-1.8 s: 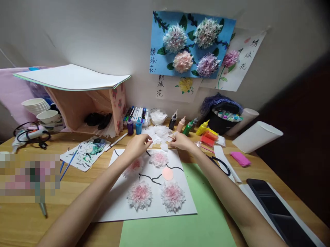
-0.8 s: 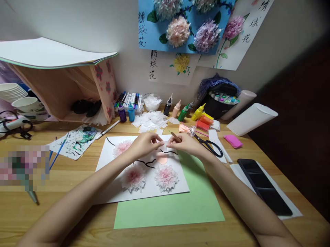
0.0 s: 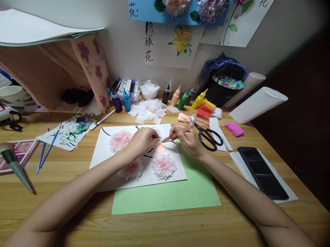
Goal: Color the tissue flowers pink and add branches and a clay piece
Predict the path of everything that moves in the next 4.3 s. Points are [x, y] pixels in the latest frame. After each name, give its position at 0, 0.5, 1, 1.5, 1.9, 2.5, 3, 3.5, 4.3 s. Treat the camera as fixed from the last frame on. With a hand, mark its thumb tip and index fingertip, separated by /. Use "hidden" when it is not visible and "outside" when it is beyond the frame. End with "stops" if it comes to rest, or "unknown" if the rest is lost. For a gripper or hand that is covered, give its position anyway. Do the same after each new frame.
right hand: [175, 127]/[171, 139] [184, 125]/[176, 137] [193, 124]/[181, 136] [174, 129]/[170, 140] [167, 138]/[165, 144] [172, 136]/[169, 142] [173, 134]/[170, 140] [169, 136]/[166, 142] [166, 137]/[165, 139]

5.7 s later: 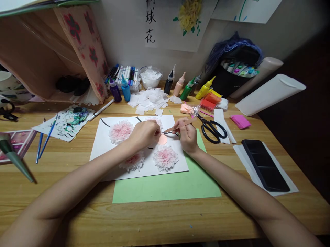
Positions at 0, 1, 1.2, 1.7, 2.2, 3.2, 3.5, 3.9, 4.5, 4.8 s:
wooden sculpting tool: [175, 128] [175, 128] [172, 129] [177, 130] [180, 128] [184, 137] [177, 141] stops
white tissue square: hidden hidden hidden [156, 112] [158, 131] [160, 138] stops
left hand: [158, 134]/[158, 136] [150, 114]/[148, 118] [145, 112]/[144, 116] [156, 111]/[154, 112] [157, 127]/[155, 129] [155, 134]/[157, 137] [157, 135]/[156, 137] stops
right hand: [182, 121]/[175, 128] [179, 122]/[173, 129] [177, 123]/[172, 130] [182, 123]/[178, 129] [187, 122]/[181, 127] [185, 135]/[177, 138] [175, 142]/[168, 143] stops

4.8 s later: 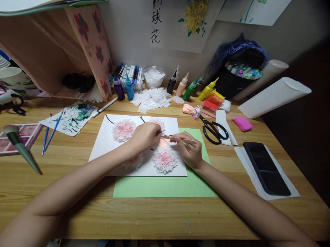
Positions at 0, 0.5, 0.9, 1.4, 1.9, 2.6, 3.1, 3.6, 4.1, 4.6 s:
wooden sculpting tool: [179, 139] [181, 136] [181, 137] [182, 137] [181, 136] [185, 137] [182, 136] [179, 138] [180, 136] [185, 132]
left hand: [160, 133]/[159, 137] [161, 134]/[160, 136] [151, 136]/[152, 139] stops
right hand: [176, 139]/[171, 141] [179, 133]/[174, 139] [178, 135]/[174, 140] [178, 136]/[175, 138] [178, 134]/[176, 138] [181, 135]/[178, 138] [177, 135]/[174, 139] [176, 138]/[171, 141] [176, 134]/[170, 138] [185, 129]/[178, 134]

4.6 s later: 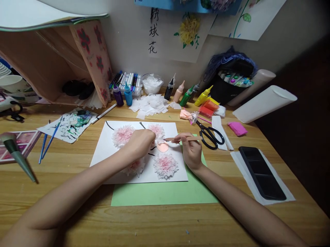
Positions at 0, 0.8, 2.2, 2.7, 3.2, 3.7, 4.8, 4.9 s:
wooden sculpting tool: [183, 139] [182, 136] [170, 133] [164, 138] stops
left hand: [148, 143]/[149, 147] [141, 116]/[141, 118] [143, 143]/[140, 145] [141, 140]/[140, 141] [146, 136]/[146, 137] stops
right hand: [182, 136]/[176, 140] [184, 131]/[180, 135] [176, 129]/[164, 134] [163, 137]/[155, 140] [164, 136]/[156, 138] [163, 140]/[156, 143] [158, 139]/[155, 140] [158, 138]/[155, 140]

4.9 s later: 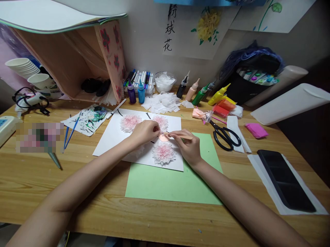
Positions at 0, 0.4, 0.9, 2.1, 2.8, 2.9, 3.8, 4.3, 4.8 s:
wooden sculpting tool: [177, 137] [179, 136] [180, 134] [179, 137] [178, 135] [177, 135] [194, 128] [176, 138] [177, 138]
white tissue square: hidden hidden hidden hidden hidden hidden [154, 106] [152, 104] [159, 136]
left hand: [159, 131]/[158, 134] [159, 131]/[158, 133] [160, 131]/[158, 133] [159, 131]/[158, 133] [160, 131]/[158, 133] [159, 131]/[158, 132] [152, 108]/[151, 110] [152, 104]/[150, 107] [155, 134]/[156, 135]
right hand: [172, 135]/[168, 137] [174, 133]/[169, 136] [174, 131]/[170, 135] [173, 134]/[168, 138] [173, 133]/[168, 137] [173, 134]/[168, 137] [197, 122]/[182, 128] [177, 134]/[169, 140] [173, 134]/[166, 137]

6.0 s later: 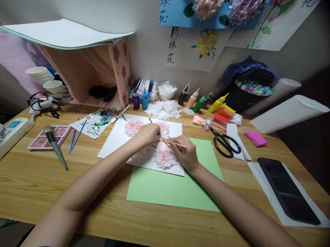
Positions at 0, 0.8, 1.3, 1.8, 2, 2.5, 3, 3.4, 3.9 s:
wooden sculpting tool: [174, 143] [175, 142] [176, 141] [175, 141] [177, 142] [180, 142] [187, 137] [188, 138] [185, 135]
left hand: [158, 136]/[159, 138] [158, 136]/[158, 138] [158, 135]/[157, 138] [158, 135]/[158, 138] [159, 135]/[157, 138] [160, 134]/[157, 137] [160, 115]/[158, 111] [150, 112]/[153, 110] [152, 113]/[153, 107]
right hand: [169, 142]/[165, 142] [171, 141]/[167, 141] [174, 139]/[169, 139] [174, 139]/[169, 140] [174, 140]/[169, 140] [177, 140]/[171, 140] [188, 134]/[179, 139] [187, 134]/[178, 140] [188, 134]/[179, 134]

